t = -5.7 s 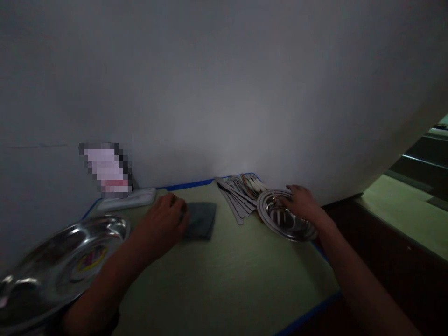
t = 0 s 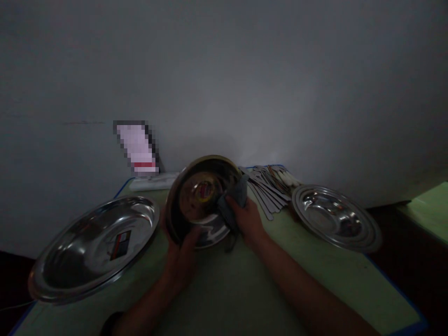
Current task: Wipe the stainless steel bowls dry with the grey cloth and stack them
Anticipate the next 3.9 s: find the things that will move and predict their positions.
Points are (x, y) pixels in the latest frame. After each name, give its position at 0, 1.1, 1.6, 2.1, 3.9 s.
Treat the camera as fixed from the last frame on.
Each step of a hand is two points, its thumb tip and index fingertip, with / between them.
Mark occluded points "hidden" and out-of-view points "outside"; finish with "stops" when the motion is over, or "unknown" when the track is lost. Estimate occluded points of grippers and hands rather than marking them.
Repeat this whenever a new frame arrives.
steel bowl with round yellow sticker: (206, 201) (198, 192) (190, 129) (185, 163) (193, 133)
grey cloth: (233, 200) (214, 153) (220, 163) (237, 146) (239, 151)
left hand: (199, 223)/(178, 201) (196, 166)/(200, 169) (166, 125)/(162, 120) (155, 136)/(166, 128) (145, 124)/(156, 113)
right hand: (229, 194)/(228, 197) (215, 160)/(216, 157) (222, 146)/(211, 155) (226, 140)/(232, 152) (228, 142)/(225, 151)

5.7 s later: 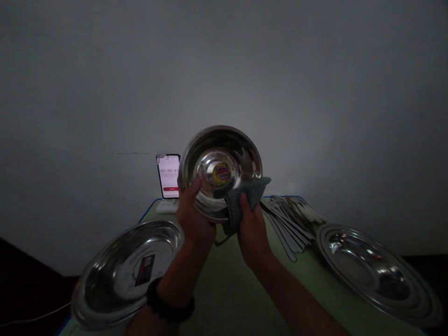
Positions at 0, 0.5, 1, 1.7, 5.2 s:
steel bowl with round yellow sticker: (221, 174) (235, 184) (248, 199) (260, 195) (234, 215)
grey cloth: (244, 199) (258, 183) (264, 175) (251, 178) (238, 186)
right hand: (247, 189)/(241, 187) (260, 184)/(270, 164) (249, 192)/(243, 175) (234, 205)/(240, 169) (232, 207)/(221, 179)

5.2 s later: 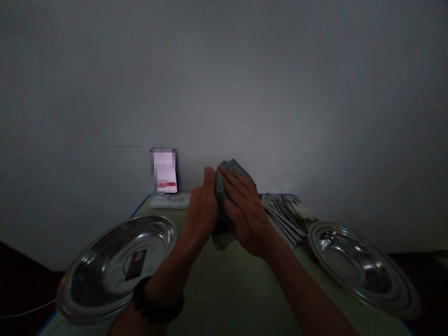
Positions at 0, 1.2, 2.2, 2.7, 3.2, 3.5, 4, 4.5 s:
steel bowl with round yellow sticker: (227, 211) (213, 175) (236, 193) (221, 172) (227, 148) (225, 163) (228, 167) (234, 178)
grey cloth: (232, 182) (221, 194) (277, 182) (252, 194) (258, 177) (249, 173) (244, 183) (264, 178)
left hand: (214, 167)/(228, 196) (184, 160)/(205, 173) (202, 161)/(208, 183) (183, 178)/(197, 165) (198, 172)/(222, 158) (221, 175)/(239, 174) (217, 164)/(228, 169) unknown
right hand: (225, 203)/(215, 175) (220, 201)/(238, 168) (275, 167)/(255, 169) (262, 185)/(253, 175) (253, 185)/(289, 155) (240, 186)/(251, 150) (236, 189)/(229, 165) (273, 169)/(257, 152)

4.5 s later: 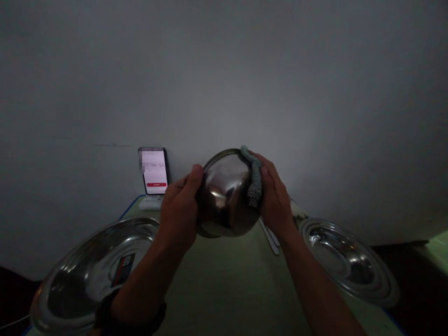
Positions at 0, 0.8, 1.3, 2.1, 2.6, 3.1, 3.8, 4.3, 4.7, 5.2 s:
nested stack of small steel bowls: (346, 259) (346, 259) (346, 259) (346, 259) (347, 255) (325, 237) (345, 248) (338, 250) (347, 261) (347, 261)
steel bowl with round yellow sticker: (225, 178) (237, 198) (248, 202) (260, 207) (264, 221) (289, 234) (334, 257) (336, 257) hidden hidden
steel bowl with black rectangular label: (99, 274) (99, 274) (99, 274) (99, 274) (99, 274) (99, 274) (99, 274) (99, 274) (99, 274) (85, 282)
grey cloth: (253, 177) (249, 183) (229, 238) (246, 246) (246, 246) (246, 246) (246, 246) (246, 246) (246, 246) (220, 241)
right hand: (263, 169)/(248, 151) (247, 179)/(232, 165) (229, 215)/(220, 214) (298, 195)/(284, 194) (348, 242)/(349, 242) (329, 213)/(328, 216) (339, 225)/(332, 215) (352, 238)/(348, 234) (250, 239)/(247, 219) (204, 251)/(202, 235)

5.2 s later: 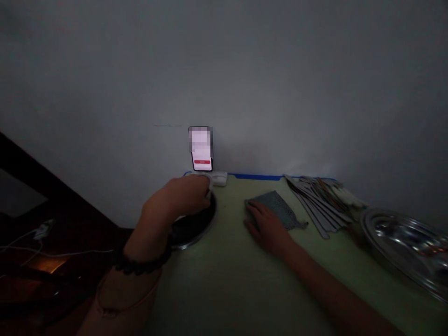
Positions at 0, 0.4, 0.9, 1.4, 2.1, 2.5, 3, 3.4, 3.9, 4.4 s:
steel bowl with black rectangular label: (189, 217) (215, 178) (285, 160) (277, 167) (313, 176) (286, 156) (296, 164) (281, 158) (292, 175) (288, 193)
grey cloth: (272, 211) (271, 200) (294, 168) (277, 175) (295, 149) (265, 169) (274, 163) (272, 158) (346, 109) (303, 149)
left hand: (205, 201)/(205, 203) (225, 193)/(235, 188) (248, 182)/(262, 189) (240, 141)/(248, 137) (266, 156)/(275, 157) (232, 135)/(254, 148) (246, 141)/(261, 148) (239, 142)/(249, 148) (267, 147)/(270, 150) (278, 163)/(287, 156)
right hand: (248, 220)/(244, 206) (274, 200)/(269, 201) (282, 157)/(278, 154) (288, 162)/(290, 146) (270, 160)/(269, 156) (249, 189)/(239, 182) (258, 180)/(256, 157) (245, 177)/(234, 186) (322, 128)/(293, 134) (279, 164)/(278, 163)

